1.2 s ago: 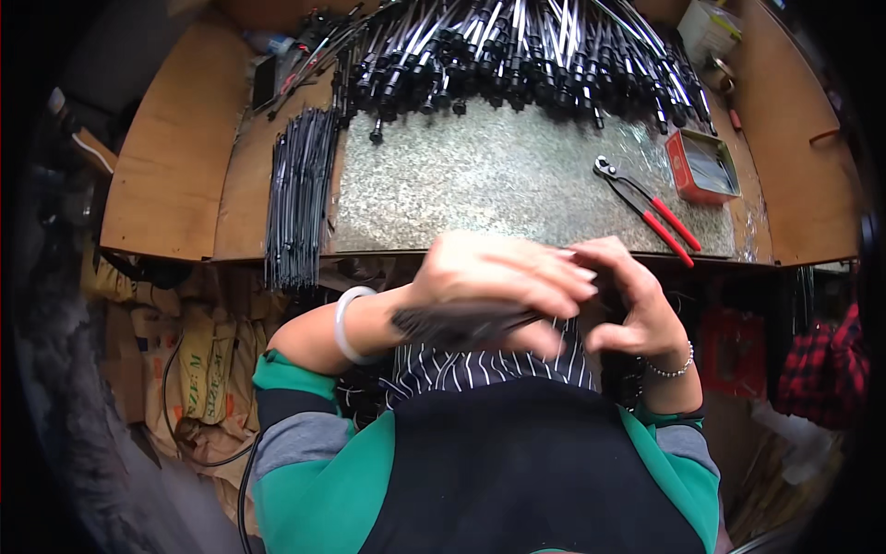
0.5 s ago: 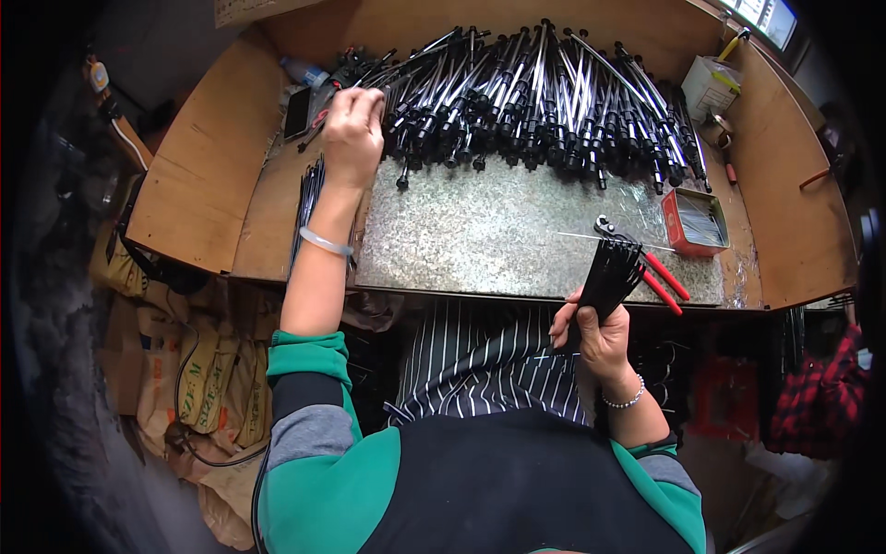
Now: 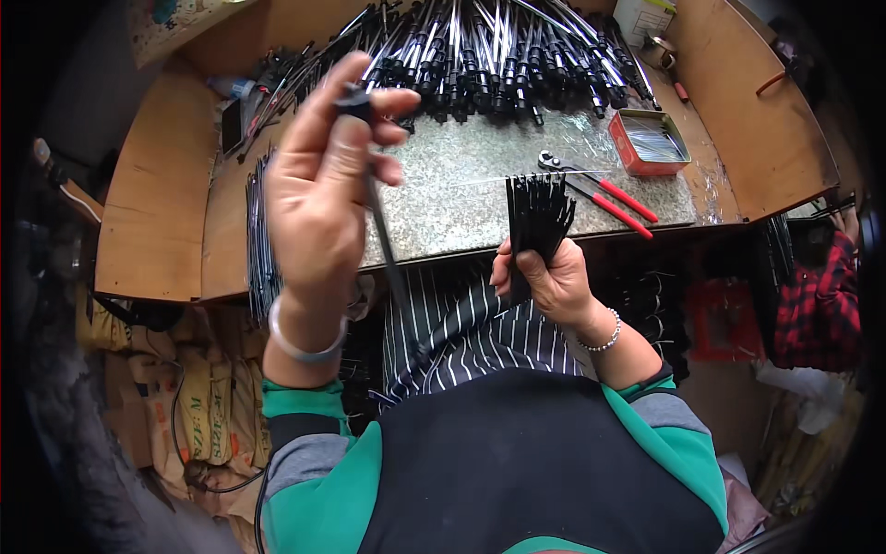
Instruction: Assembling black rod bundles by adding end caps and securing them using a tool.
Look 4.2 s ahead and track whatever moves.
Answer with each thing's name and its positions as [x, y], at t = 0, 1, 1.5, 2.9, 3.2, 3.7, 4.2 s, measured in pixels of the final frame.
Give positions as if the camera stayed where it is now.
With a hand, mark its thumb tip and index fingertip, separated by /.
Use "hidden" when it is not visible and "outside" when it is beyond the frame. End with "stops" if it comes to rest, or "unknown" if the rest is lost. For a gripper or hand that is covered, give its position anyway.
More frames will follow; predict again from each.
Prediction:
bundle of black rods threaded on a wire: [534, 233] [503, 211] [505, 219] [498, 219] [490, 215] [496, 232] [493, 232]
metal shaft with black end cap: [382, 229] [469, 238] [476, 229] [487, 221] [481, 218] [484, 230] [483, 228]
left hand: [347, 113]/[359, 60] [440, 174]/[437, 127] [446, 179]/[466, 142] [465, 164]/[484, 140] [481, 173]/[485, 142] [466, 183]/[469, 147] [455, 182]/[466, 146]
right hand: [520, 258]/[499, 249] [494, 241]/[477, 249] [497, 236]/[479, 221] [505, 219]/[482, 201] [486, 232]/[493, 202] [506, 222]/[509, 206] [504, 225]/[507, 207]

